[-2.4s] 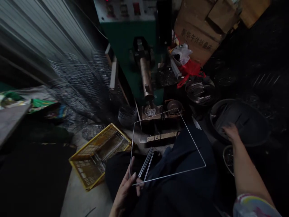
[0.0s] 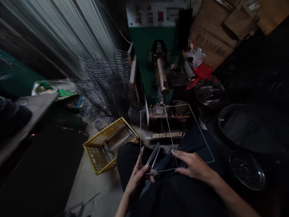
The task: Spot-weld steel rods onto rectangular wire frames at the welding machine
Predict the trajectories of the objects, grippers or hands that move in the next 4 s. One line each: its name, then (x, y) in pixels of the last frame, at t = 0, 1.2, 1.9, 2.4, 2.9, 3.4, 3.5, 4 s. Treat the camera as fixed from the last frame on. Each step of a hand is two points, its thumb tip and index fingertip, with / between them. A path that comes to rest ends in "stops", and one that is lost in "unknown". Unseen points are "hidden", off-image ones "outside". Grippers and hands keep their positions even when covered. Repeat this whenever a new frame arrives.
rectangular wire frame: (173, 138) (173, 136) (172, 135) (162, 93) (159, 91) stops
straight steel rod: (171, 135) (172, 135) (171, 133) (160, 93) (157, 90) stops
left hand: (148, 164)/(141, 151) (149, 166)/(142, 151) (152, 167)/(145, 151) (147, 112)/(140, 105) (144, 107)/(138, 101) stops
right hand: (179, 170)/(171, 150) (181, 169)/(173, 151) (180, 169)/(174, 150) (170, 111)/(170, 101) (168, 105)/(168, 97) (168, 104)/(169, 97) (168, 104)/(169, 97) (181, 91)/(181, 93)

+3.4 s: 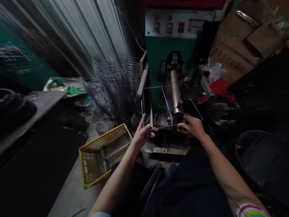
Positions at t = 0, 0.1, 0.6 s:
right hand: (179, 124)/(181, 116) (179, 124)/(181, 115) (196, 111)/(195, 112)

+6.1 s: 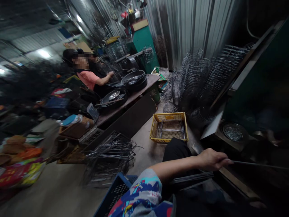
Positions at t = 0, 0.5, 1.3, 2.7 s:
rectangular wire frame: (257, 165) (264, 158) (277, 158) (277, 147)
straight steel rod: hidden (263, 159) (276, 160) (276, 148)
short steel pin: hidden hidden (275, 164) (286, 151)
left hand: (232, 165)/(227, 164) (226, 158)/(221, 163) (237, 160)/(232, 167) (245, 152)/(240, 157)

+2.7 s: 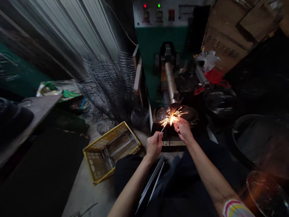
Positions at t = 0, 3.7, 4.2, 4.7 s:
rectangular wire frame: (171, 119) hidden (115, 149) (113, 148)

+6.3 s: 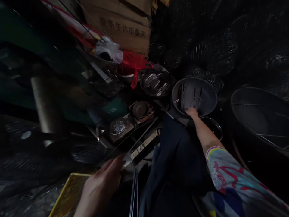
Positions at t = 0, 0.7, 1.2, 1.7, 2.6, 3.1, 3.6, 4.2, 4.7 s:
rectangular wire frame: (138, 145) (136, 165) (134, 182) (124, 196) (133, 185) (134, 187) (136, 182) (134, 177) (129, 176)
straight steel rod: hidden hidden (172, 126) (137, 179) (126, 186) (129, 186) (133, 181) (132, 177) (129, 174)
right hand: (186, 112)/(189, 110) (191, 110)/(189, 107) (184, 147)/(176, 130) (163, 211)/(143, 192) outside/(131, 207) outside/(137, 209) (165, 213)/(142, 205) (163, 209)/(141, 198) (157, 205)/(137, 191)

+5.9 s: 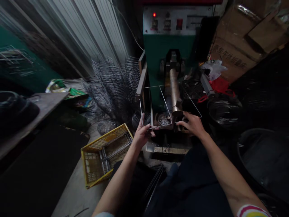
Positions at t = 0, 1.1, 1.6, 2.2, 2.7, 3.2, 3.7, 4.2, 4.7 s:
rectangular wire frame: (168, 105) (168, 189) (170, 162) (189, 155) (188, 150) (177, 145) (175, 135) (171, 131) (169, 130)
straight steel rod: (166, 104) (167, 187) (169, 164) (192, 153) (188, 151) (178, 147) (175, 136) (171, 132) (169, 131)
short steel pin: hidden hidden hidden hidden hidden (198, 148) (175, 138) (173, 135) (172, 130)
left hand: (150, 125)/(144, 114) (127, 210)/(135, 173) (136, 154)/(134, 160) (178, 157)/(175, 155) (174, 156)/(173, 156) (169, 152)/(166, 156) (159, 155)/(160, 158) (156, 151)/(158, 154) (157, 148)/(160, 150)
right hand: (178, 123)/(180, 112) outside (229, 170)/(226, 163) outside outside (199, 150)/(198, 153) (176, 138)/(176, 142) (173, 134)/(174, 137) (174, 131)/(175, 134)

